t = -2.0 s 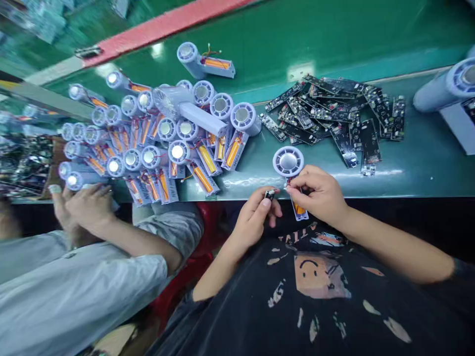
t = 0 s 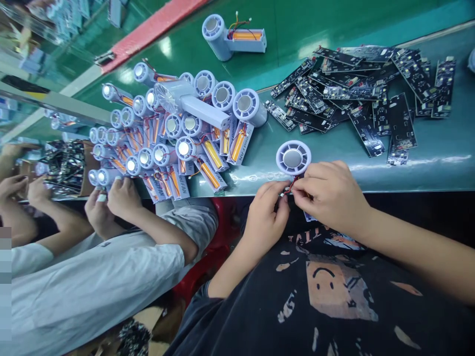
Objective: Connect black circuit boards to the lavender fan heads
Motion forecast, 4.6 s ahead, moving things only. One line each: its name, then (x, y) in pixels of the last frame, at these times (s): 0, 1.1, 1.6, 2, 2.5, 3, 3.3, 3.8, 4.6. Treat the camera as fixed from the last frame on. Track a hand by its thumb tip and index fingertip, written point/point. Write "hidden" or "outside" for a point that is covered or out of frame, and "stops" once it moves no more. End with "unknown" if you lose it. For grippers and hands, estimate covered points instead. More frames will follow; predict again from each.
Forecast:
left hand: (282, 196)/(293, 184) (291, 195)/(287, 190) (289, 193)/(285, 188) (290, 194)/(285, 186) (291, 197)/(293, 188) (288, 191)/(287, 180) (285, 192)/(294, 197) (300, 194)/(299, 196) (294, 193)/(290, 184)
right hand: (295, 184)/(300, 196) (295, 192)/(290, 199) (295, 192)/(294, 196) (297, 186)/(297, 195) (297, 185)/(299, 192) (316, 189)/(309, 180) (315, 190)/(306, 192) (304, 190)/(301, 192) (306, 182)/(300, 187)

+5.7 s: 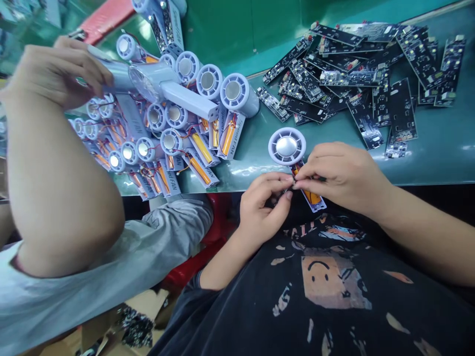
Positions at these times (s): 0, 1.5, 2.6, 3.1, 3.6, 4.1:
lavender handheld fan with orange battery: (295, 166) (290, 159) (293, 158) (295, 157) (311, 148) (317, 121)
black circuit board: (290, 187) (315, 200) (311, 186) (309, 182) (326, 172) hidden
lavender handheld fan with loose wires: outside outside outside outside hidden (161, 111)
left hand: (289, 192)/(295, 187) (294, 184)/(307, 165) (285, 161)/(287, 164) (295, 159)/(294, 164) (310, 151)/(309, 150) (299, 139)/(305, 125)
right hand: (293, 180)/(298, 184) (298, 207)/(306, 211) (293, 173)/(293, 190) outside outside/(319, 5) (169, 127)/(183, 113)

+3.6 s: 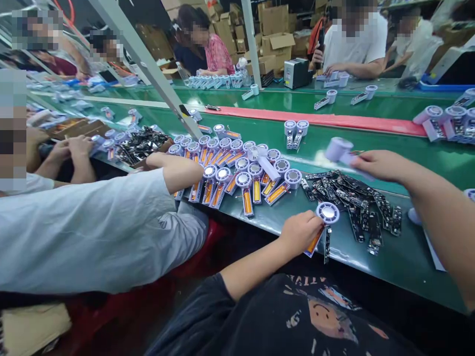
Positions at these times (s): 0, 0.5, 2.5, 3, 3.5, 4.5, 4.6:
lavender handheld fan with orange battery: (321, 224) (328, 212) hidden hidden hidden (323, 231) (324, 233)
black circuit board: (327, 244) hidden hidden hidden hidden (331, 249) (335, 250)
lavender handheld fan with loose wires: (346, 155) (256, 170) (251, 171) stops
left hand: (321, 226)/(319, 225) (315, 216)/(320, 210) unknown
right hand: (338, 165)/(341, 176) (255, 177)/(261, 173) unknown

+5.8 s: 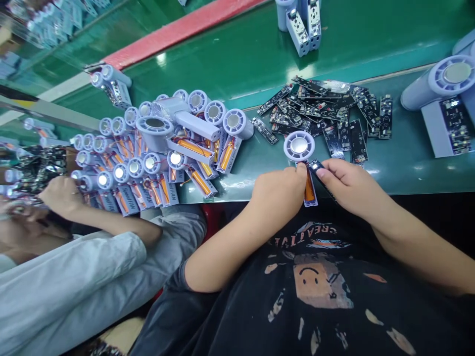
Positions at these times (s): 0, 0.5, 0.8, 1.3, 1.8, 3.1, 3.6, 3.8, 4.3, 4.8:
lavender handheld fan with orange battery: (304, 165) (303, 167) (304, 166) (304, 165) (299, 185) (299, 187) (301, 188) (300, 188) (304, 190) (346, 167)
black circuit board: (319, 171) (318, 167) (318, 167) (315, 166) (314, 187) (309, 188) (309, 188) (308, 188) (323, 193) (367, 183)
left hand: (296, 180)/(297, 168) (291, 184)/(296, 164) (298, 184)/(297, 167) (291, 169)/(303, 157) (296, 185)/(300, 170) (300, 191)/(304, 177) (301, 188)/(304, 181) (306, 191)/(307, 181) (305, 192)/(306, 183) (296, 193)/(288, 154)
right hand: (316, 170)/(326, 183) (315, 167)/(328, 179) (317, 166)/(325, 180) (315, 166)/(322, 179) (318, 188)/(332, 200) (317, 193)/(312, 183) (316, 193)/(311, 185) (312, 193)/(307, 186) (335, 197)/(331, 188) (355, 182)/(359, 173)

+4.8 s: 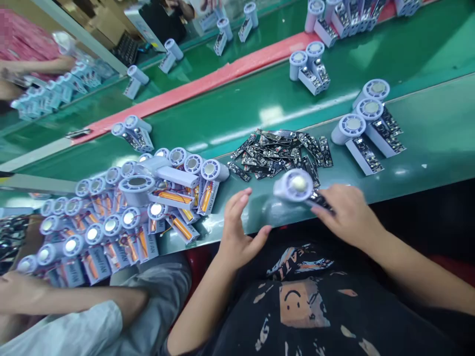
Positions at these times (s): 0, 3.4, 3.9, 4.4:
lavender handheld fan with orange battery: (304, 192) hidden hidden (356, 133)
black circuit board: (322, 203) hidden hidden (369, 145)
lavender handheld fan with orange battery: (209, 182) hidden hidden (228, 189)

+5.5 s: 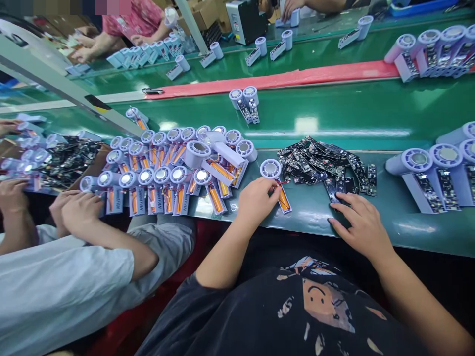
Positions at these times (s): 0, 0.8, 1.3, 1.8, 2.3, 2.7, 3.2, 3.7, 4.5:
lavender handheld fan with orange battery: (276, 182) (286, 205) (283, 203) (284, 204) (282, 206) (283, 205) (287, 212) (287, 212) (276, 206)
black circuit board: hidden (281, 169) (281, 169) (281, 169) (281, 169) (281, 169) (281, 169) (274, 174) (262, 222)
left hand: (275, 187)/(276, 187) (285, 208)/(284, 207) (278, 210)/(276, 209) (271, 206)/(271, 213) (273, 214)/(273, 210) (276, 214)/(277, 214) (266, 189)/(273, 185) (267, 178)/(273, 179) (259, 229)/(266, 210)
right hand: (332, 217)/(330, 206) (287, 211)/(285, 205) (279, 211)/(277, 209) (278, 214)/(274, 207) (279, 210)/(275, 211) (280, 210)/(275, 212) (287, 215)/(285, 222) (288, 215)/(286, 221) (275, 213)/(277, 222)

